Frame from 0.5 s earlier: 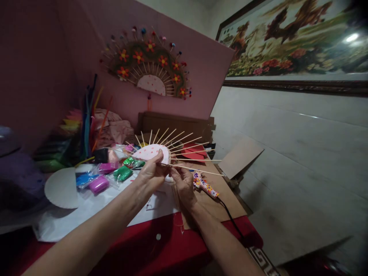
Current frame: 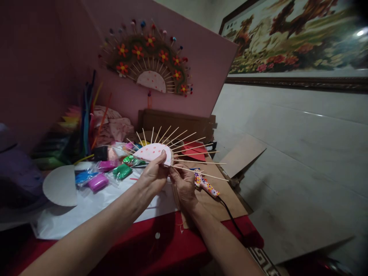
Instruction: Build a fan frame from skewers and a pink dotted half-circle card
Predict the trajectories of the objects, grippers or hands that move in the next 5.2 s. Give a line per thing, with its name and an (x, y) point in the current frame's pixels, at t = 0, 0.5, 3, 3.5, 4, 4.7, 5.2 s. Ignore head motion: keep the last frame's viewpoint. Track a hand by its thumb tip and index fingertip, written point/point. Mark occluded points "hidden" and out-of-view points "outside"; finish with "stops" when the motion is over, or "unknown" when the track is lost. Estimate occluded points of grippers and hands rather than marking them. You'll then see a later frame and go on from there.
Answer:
pink dotted half-circle fan frame with skewers: (157, 153) (154, 157) (159, 162) (157, 166) (154, 163) (133, 151) (140, 153)
left hand: (168, 153)/(172, 152) (168, 156)/(168, 162) (159, 170)/(168, 170) (158, 175)/(166, 177) (156, 172)/(159, 167) (136, 162)/(137, 151) (140, 157)/(144, 157)

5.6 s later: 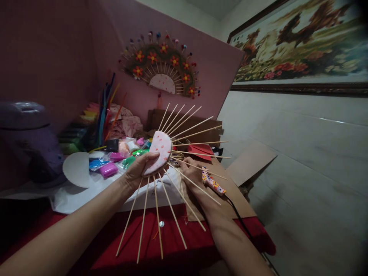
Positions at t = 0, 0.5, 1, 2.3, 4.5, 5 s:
pink dotted half-circle fan frame with skewers: (160, 151) (163, 156) (149, 147) (155, 149) (160, 163) (160, 163)
left hand: (159, 156)/(164, 155) (165, 158)/(171, 160) (154, 153)/(158, 149) (158, 157)/(162, 154) (164, 166)/(170, 163) (164, 167)/(169, 163)
right hand: (180, 160)/(181, 166) (180, 160)/(180, 166) (193, 152)/(191, 157) (190, 154)/(192, 154) unknown

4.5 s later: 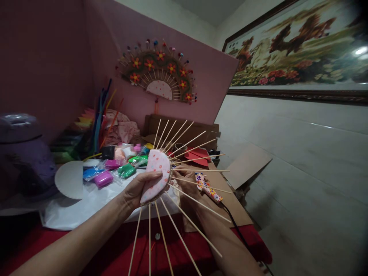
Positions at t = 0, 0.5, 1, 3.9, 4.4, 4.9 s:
pink dotted half-circle fan frame with skewers: (158, 173) (157, 173) (151, 167) (154, 169) (156, 171) (152, 150)
left hand: (161, 176)/(167, 173) (161, 177)/(166, 173) (155, 171)/(159, 166) (154, 165)/(156, 163) (157, 166)/(160, 165) (151, 143)/(155, 140)

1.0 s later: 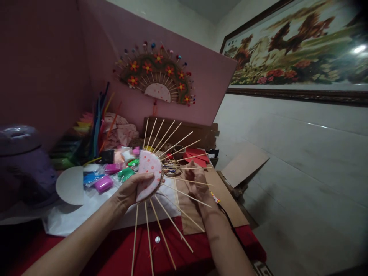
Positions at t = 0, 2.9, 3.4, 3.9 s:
pink dotted half-circle fan frame with skewers: (150, 173) (153, 175) (155, 176) (150, 156)
left hand: (154, 177)/(158, 171) (153, 170)/(155, 169) (156, 171)/(159, 170) (149, 150)/(154, 146)

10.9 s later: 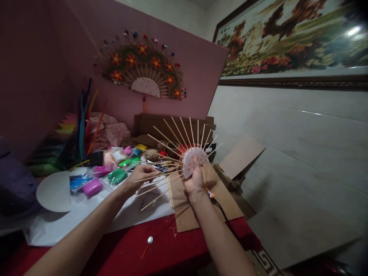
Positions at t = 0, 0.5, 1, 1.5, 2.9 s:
left hand: (161, 172)/(158, 177) (138, 154)/(132, 162) (139, 158)/(135, 165) (147, 172)/(146, 173) (174, 176)/(174, 170)

